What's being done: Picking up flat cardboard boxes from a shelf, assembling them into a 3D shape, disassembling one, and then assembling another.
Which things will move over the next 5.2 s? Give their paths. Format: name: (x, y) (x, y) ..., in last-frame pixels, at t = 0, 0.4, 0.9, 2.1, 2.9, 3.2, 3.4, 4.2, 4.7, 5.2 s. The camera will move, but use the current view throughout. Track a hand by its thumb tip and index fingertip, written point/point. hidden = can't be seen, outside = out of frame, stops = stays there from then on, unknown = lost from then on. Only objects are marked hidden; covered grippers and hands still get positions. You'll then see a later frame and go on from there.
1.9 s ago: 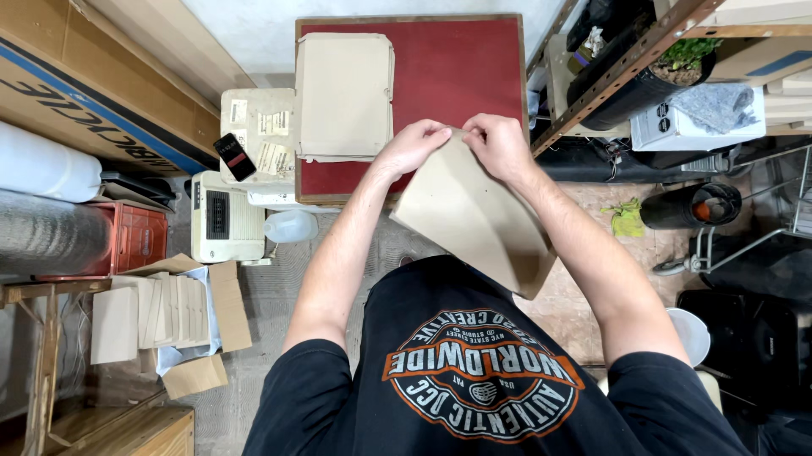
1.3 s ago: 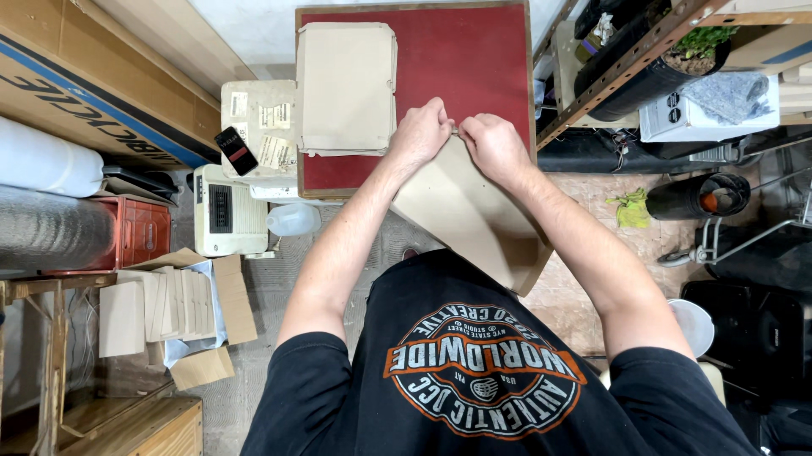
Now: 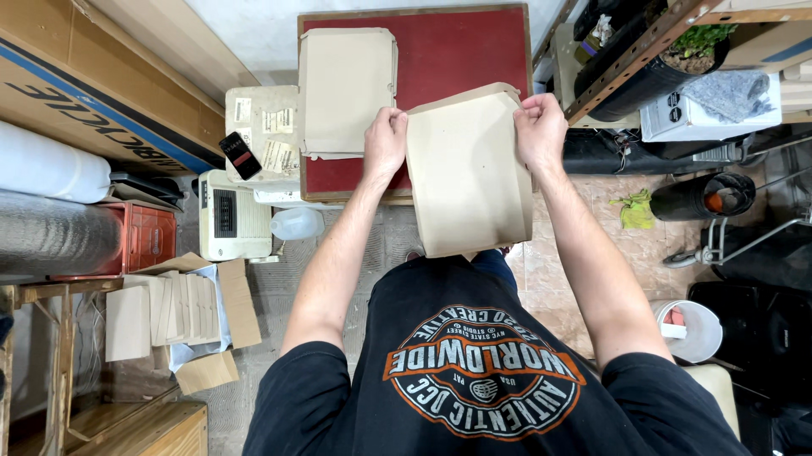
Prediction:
tan cardboard box tray: (467, 172) (467, 198) (477, 206) (479, 144) (489, 204) (489, 198) (485, 173) (484, 206) (504, 205) (516, 157)
left hand: (402, 114)/(402, 116) (439, 105)/(443, 103) (448, 114)/(447, 117) (403, 117)/(400, 116) (446, 123)/(441, 128) (442, 113)/(437, 119) (430, 129)/(427, 132) (462, 118)/(461, 115) (474, 122)/(468, 123) (464, 116)/(448, 118)
right hand: (521, 115)/(524, 107) (481, 118)/(478, 102) (472, 118)/(466, 120) (550, 114)/(564, 90) (460, 128)/(458, 135) (471, 121)/(467, 117) (521, 104)/(521, 94) (476, 119)/(471, 119) (489, 120)/(486, 125) (520, 80)/(518, 80)

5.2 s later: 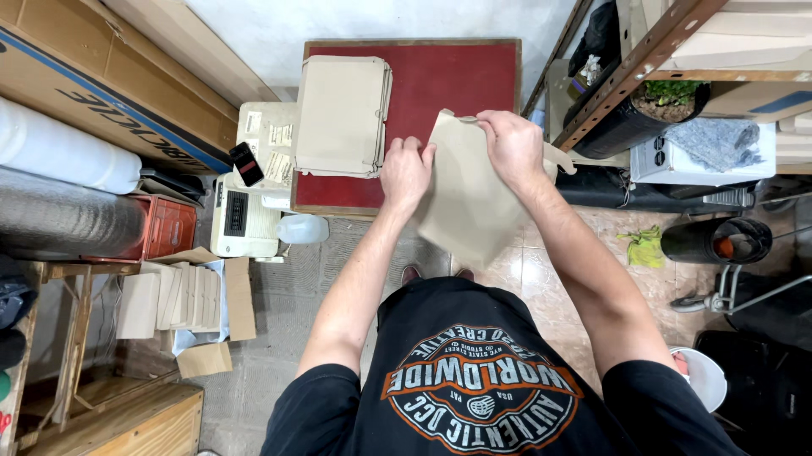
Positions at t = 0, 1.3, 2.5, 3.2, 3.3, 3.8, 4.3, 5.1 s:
tan cardboard box tray: (476, 190) (357, 127) (344, 110) (338, 104) (343, 108) stops
left hand: (432, 147)/(419, 148) (329, 127)/(321, 127) (335, 83)/(321, 71) (324, 62)/(318, 64) (323, 65)/(322, 62) (349, 116)/(344, 92) (349, 116)/(343, 93) (341, 154)/(337, 126)
right hand: (480, 119)/(478, 119) (395, 125)/(403, 124) (348, 131)/(353, 113) (352, 137)/(355, 115) (354, 138)/(356, 115) (365, 114)/(373, 92) (356, 106)/(375, 83) (356, 161)/(368, 131)

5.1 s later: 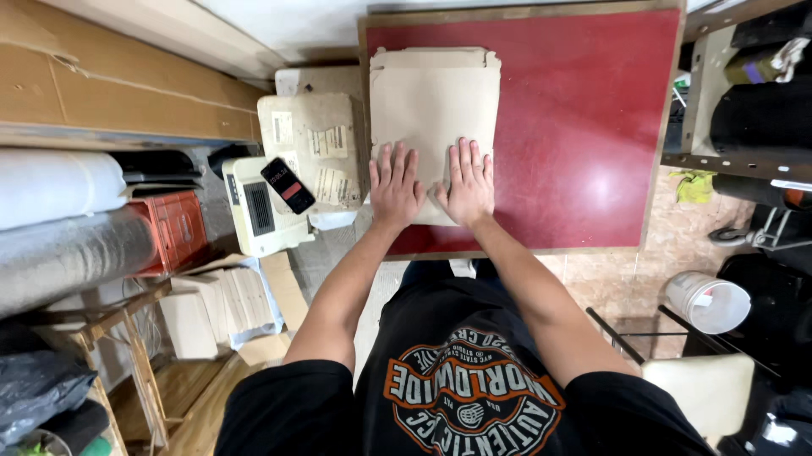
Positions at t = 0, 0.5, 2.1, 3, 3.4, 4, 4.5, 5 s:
left hand: (418, 179)/(416, 148) (418, 162)/(408, 128) outside outside outside outside outside outside
right hand: (436, 182)/(451, 143) (481, 220)/(486, 214) outside outside outside outside outside outside

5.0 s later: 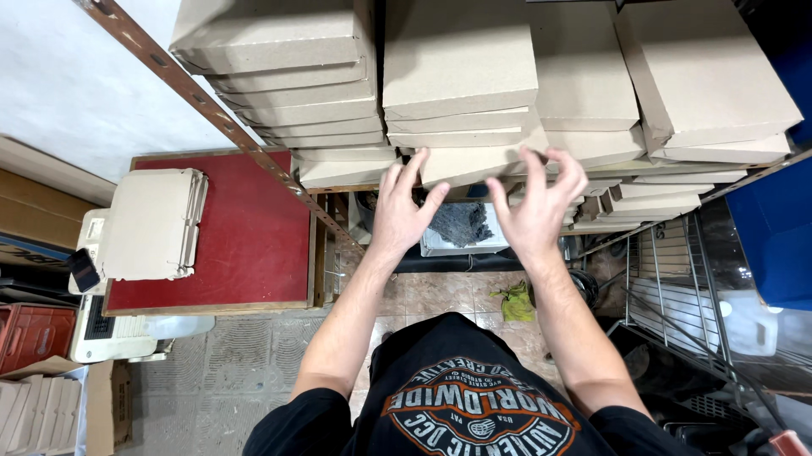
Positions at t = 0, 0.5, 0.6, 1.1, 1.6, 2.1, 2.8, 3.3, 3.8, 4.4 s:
tan cardboard box lid: (476, 161) (481, 148) (483, 146) (474, 206) (542, 290) (443, 292) (262, 333) (211, 327) (203, 261) (230, 243)
tan cardboard box base: hidden hidden hidden (477, 208) (539, 290) (445, 294) (263, 336) (216, 329) (204, 263) (233, 246)
left hand: (444, 186)/(424, 151) (456, 187)/(460, 147) (462, 215)/(468, 143) (452, 147)/(475, 123) (468, 203)/(465, 194) (375, 266)/(373, 258) (238, 324)/(232, 324) (196, 311)/(198, 321) (189, 257)/(192, 273) (217, 238)/(212, 252)
right hand: (491, 175)/(518, 149) (461, 152)/(462, 150) (463, 160)/(462, 156) (477, 234)/(473, 235) (592, 317)/(585, 321) (541, 281)/(534, 269) (341, 304)/(355, 279) (295, 296)/(311, 288) (277, 238)/(293, 241) (285, 234)/(313, 242)

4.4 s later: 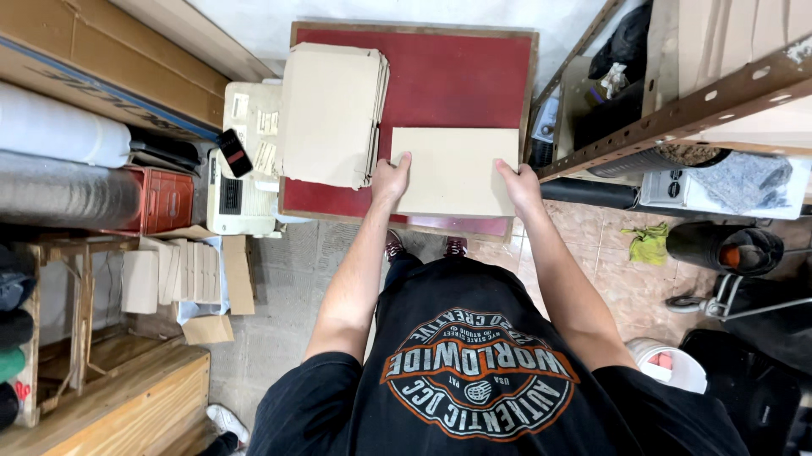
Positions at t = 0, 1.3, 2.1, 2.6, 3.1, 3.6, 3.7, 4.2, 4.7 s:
tan cardboard box lid: (454, 171) (421, 115) (471, 167) (478, 169) (471, 166) (458, 152) (447, 171) (448, 202) (458, 193)
tan cardboard box base: (454, 175) (418, 229) stops
left hand: (410, 153)/(391, 164) (372, 72)/(367, 46) (396, 80)/(403, 71) (404, 96)/(402, 94) (409, 84)/(415, 84) (389, 98)/(387, 94) (395, 100)/(394, 95) (418, 96)/(421, 96) (424, 101)/(421, 96)
right hand: (493, 160)/(510, 169) (437, 50)/(443, 23) (420, 95)/(417, 93) (423, 105)/(422, 104) (450, 82)/(440, 72) (505, 84)/(509, 61) (491, 93)/(493, 53) (441, 107)/(432, 102) (440, 106)/(440, 118)

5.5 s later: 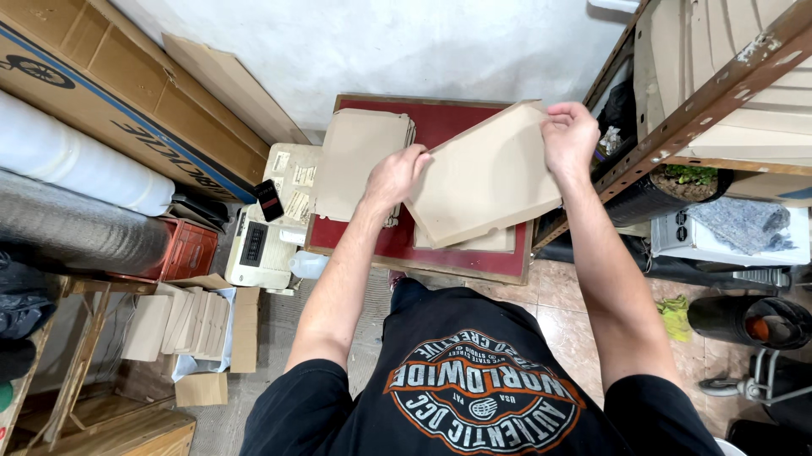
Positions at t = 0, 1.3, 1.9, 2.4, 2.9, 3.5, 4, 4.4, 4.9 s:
tan cardboard box lid: (482, 175) (495, 218) (496, 215) (491, 206) (486, 195) (475, 233) stops
left hand: (427, 154)/(426, 154) (443, 155)/(442, 156) (443, 147)/(438, 154) (432, 136)/(432, 145) (417, 146)/(421, 144) (433, 142)/(439, 143) (444, 151)/(445, 151) (447, 147)/(442, 151) (433, 137)/(433, 146)
right hand: (544, 125)/(549, 110) (457, 154)/(452, 158) (460, 148)/(452, 149) (466, 143)/(455, 142) (528, 138)/(530, 125) (468, 153)/(459, 150) (468, 148)/(462, 155) (465, 149)/(463, 151) (463, 146)/(463, 146)

